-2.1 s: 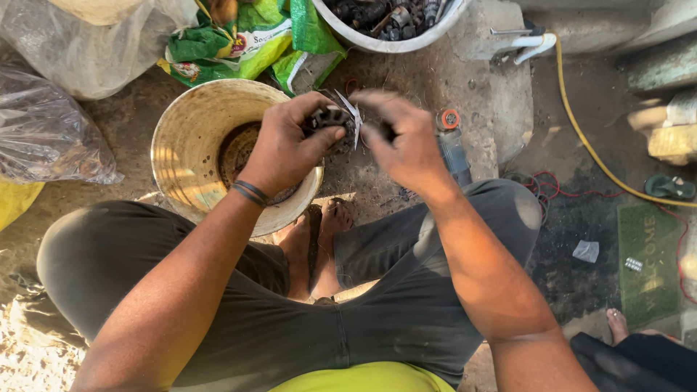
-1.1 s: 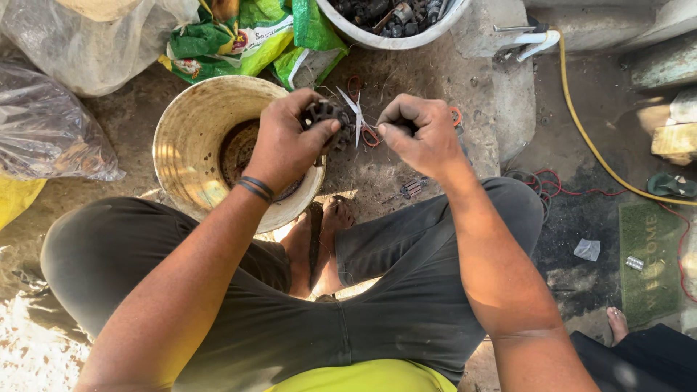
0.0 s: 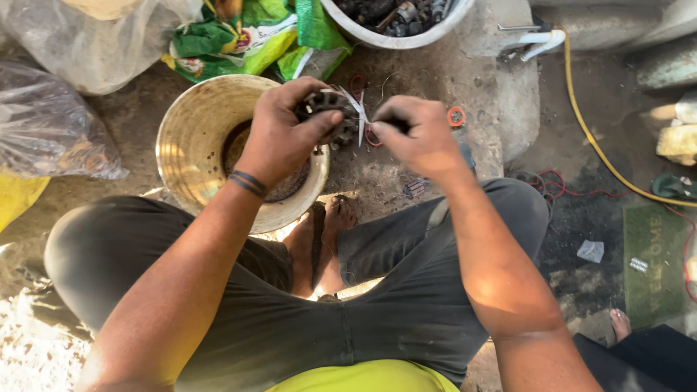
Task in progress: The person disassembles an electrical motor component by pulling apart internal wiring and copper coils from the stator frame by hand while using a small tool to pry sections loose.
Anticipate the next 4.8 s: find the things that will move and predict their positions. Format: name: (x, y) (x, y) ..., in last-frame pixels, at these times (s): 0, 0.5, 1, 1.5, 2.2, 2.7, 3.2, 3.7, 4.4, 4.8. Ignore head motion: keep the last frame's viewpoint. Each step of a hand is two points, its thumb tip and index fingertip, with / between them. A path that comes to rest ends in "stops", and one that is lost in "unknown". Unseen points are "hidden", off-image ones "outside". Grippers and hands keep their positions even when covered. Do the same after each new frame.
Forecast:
dark metal motor stator: (330, 115) (335, 124) (328, 115) (343, 128) (281, 91) outside hidden hidden hidden hidden
bundle of copper wire: hidden hidden hidden hidden hidden hidden hidden hidden (376, 118) (395, 109)
left hand: (342, 118)/(338, 107) (344, 130)/(338, 113) (336, 118)/(330, 104) (351, 141)/(347, 122) (270, 65)/(269, 62) outside (241, 53)/(225, 52) (241, 60)/(232, 46) (271, 72)/(257, 56) (305, 66)/(287, 53)
right hand: (376, 122)/(379, 120) (394, 111)/(397, 115) (375, 114)/(372, 77) (375, 123)/(378, 120) (384, 107)/(387, 104) (401, 106)/(403, 100) (385, 157)/(412, 90) (347, 195)/(352, 145) (362, 120)/(393, 110) (391, 106)/(407, 97)

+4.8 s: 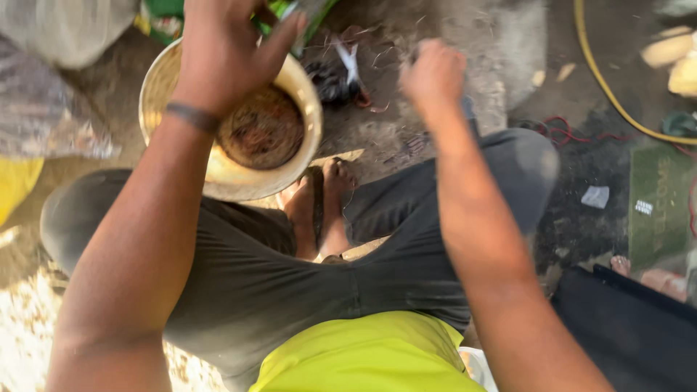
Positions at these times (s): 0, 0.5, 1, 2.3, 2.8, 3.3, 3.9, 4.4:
bundle of copper wire: (408, 68) (444, 159) (502, 209) (571, 209) (427, 143) (426, 118) (396, 158) (427, 130)
left hand: (306, 29)/(285, 15) (460, 237)/(501, 93) (453, 201)/(462, 186) (518, 215)/(529, 127) (461, 97)/(469, 87) (445, 102)/(462, 84) (392, 179)/(404, 142) (433, 179)/(437, 115)
right hand: (404, 65)/(421, 53) (440, 170)/(437, 155) (531, 231)/(542, 212) (544, 187)/(549, 183) (439, 183)/(411, 137) (382, 180)/(379, 164) (403, 160)/(407, 123) (432, 139)/(422, 135)

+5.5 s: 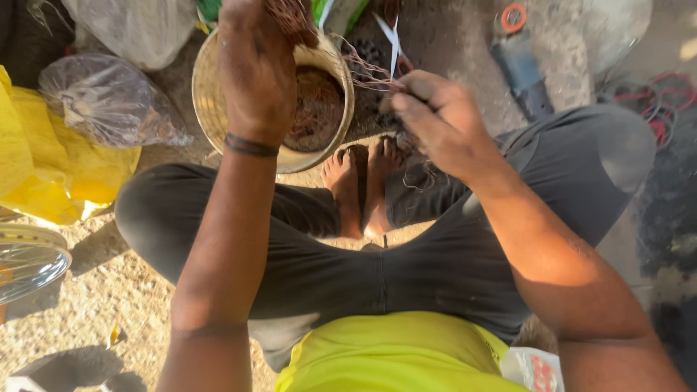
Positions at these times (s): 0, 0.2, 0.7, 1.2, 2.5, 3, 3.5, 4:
bundle of copper wire: (296, 24) (281, 14) (436, 135) (349, 35) (378, 72) (399, 94) (468, 111) (451, 127)
left hand: (234, 14)/outside outside (383, 113)/(378, 107) unknown
right hand: (393, 103)/(386, 113) (380, 132)/(374, 139) (410, 46)/(420, 63) (386, 162)/(397, 156) (387, 132)/(393, 131) (433, 117)/(425, 132) (552, 33)/(487, 88) (537, 62)/(404, 63)

